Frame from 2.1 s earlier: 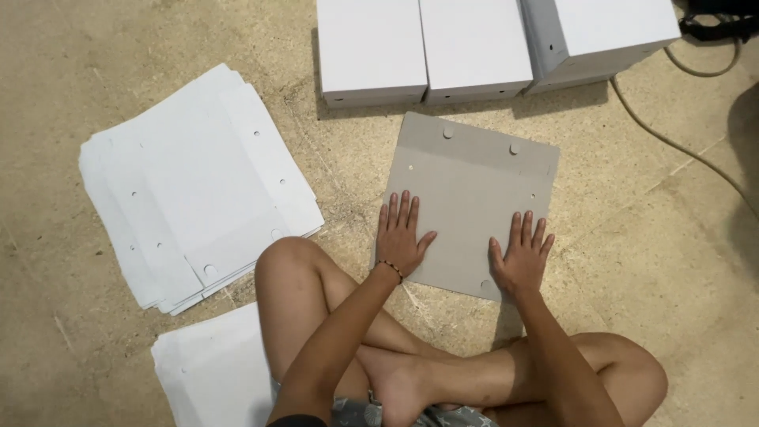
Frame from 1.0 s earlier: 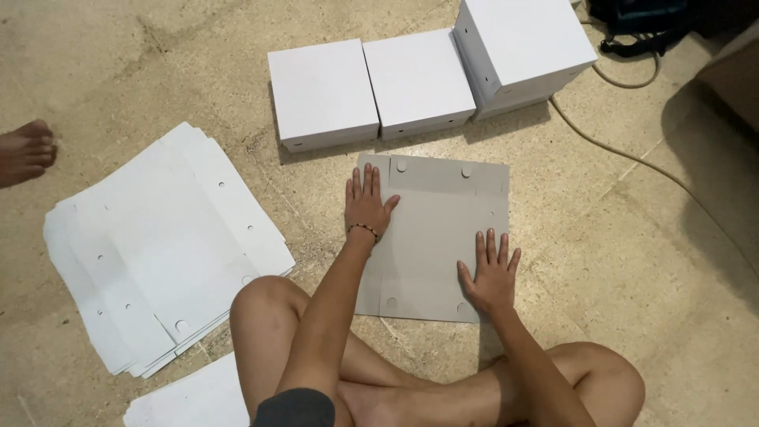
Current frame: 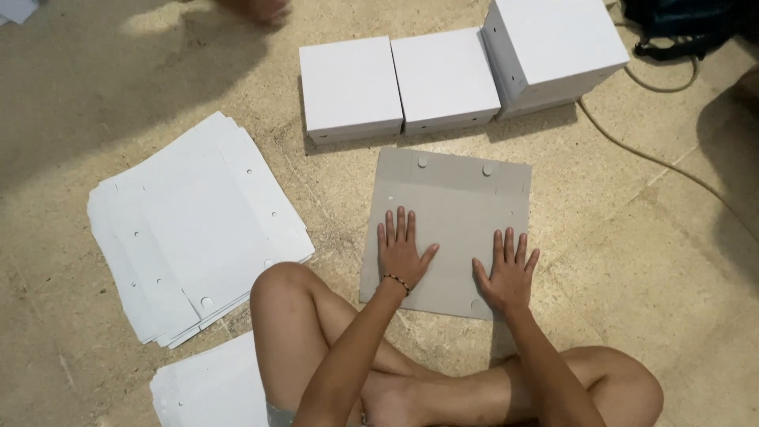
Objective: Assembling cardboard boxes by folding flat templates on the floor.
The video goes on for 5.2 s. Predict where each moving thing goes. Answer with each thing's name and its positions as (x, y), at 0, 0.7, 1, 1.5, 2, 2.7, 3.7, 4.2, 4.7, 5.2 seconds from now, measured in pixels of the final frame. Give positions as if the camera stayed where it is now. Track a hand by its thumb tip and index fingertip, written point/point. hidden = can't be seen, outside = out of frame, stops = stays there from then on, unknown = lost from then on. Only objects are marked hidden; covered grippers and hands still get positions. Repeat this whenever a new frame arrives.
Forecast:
grey and white cardboard box template: (448, 232) (452, 233) (452, 230) (453, 232) (455, 230) (453, 231) (451, 231) (452, 234) (453, 241) (464, 258)
left hand: (435, 237)/(410, 211) (433, 247)/(421, 220) (434, 246)/(420, 219) (434, 245)/(420, 218) (472, 251)/(463, 226) (472, 202)/(462, 176) (462, 226)/(461, 202) (430, 263)/(419, 235) (402, 286)/(369, 250) (420, 294)/(401, 261)
right hand: (475, 260)/(498, 233) (429, 193)/(443, 170) (475, 219)/(496, 199) (466, 239)/(477, 214) (482, 240)/(496, 216) (478, 243)/(494, 218) (479, 243)/(492, 218) (460, 249)/(481, 223) (509, 289)/(540, 272) (515, 294)/(524, 284)

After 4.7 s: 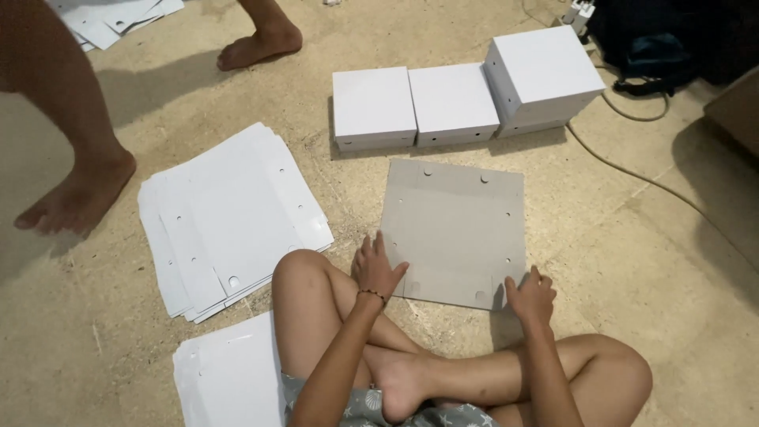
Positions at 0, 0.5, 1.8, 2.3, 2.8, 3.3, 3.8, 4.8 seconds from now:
grey and white cardboard box template: (453, 232) (462, 243) (445, 206) stops
left hand: (407, 265)/(380, 234) (424, 267)/(408, 241) (463, 270)/(464, 247) (464, 270)/(464, 247) (466, 272)/(466, 243) (466, 273)/(465, 244) (466, 271)/(467, 239) (465, 273)/(462, 246)
right hand: (503, 280)/(531, 268) (508, 280)/(516, 274) (457, 171)/(475, 162) (466, 221)/(482, 206) (466, 280)/(493, 260) (460, 221)/(482, 203) (458, 185)/(478, 171) (462, 251)/(485, 233)

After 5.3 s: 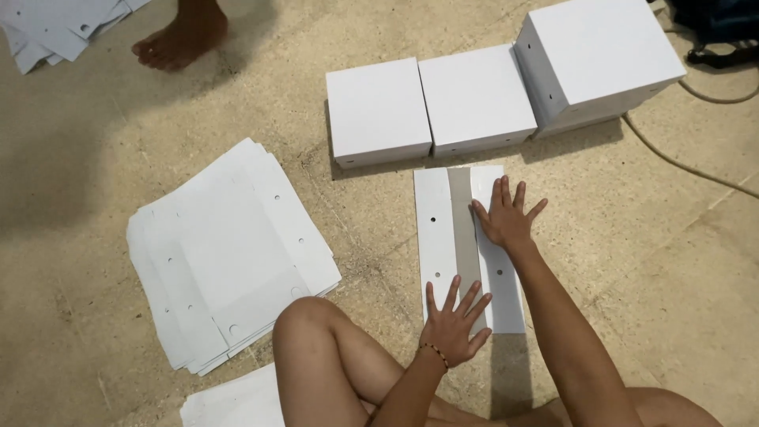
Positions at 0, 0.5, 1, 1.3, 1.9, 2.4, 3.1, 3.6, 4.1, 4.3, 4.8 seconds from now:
right hand: (475, 203)/(500, 181) (489, 319)/(512, 295) (477, 216)/(500, 201) (481, 202)/(502, 186) (484, 257)/(506, 238) (485, 239)/(506, 220) (476, 192)/(500, 175) (491, 330)/(515, 305) (472, 203)/(495, 186) (470, 190)/(492, 176) (492, 325)/(517, 302)

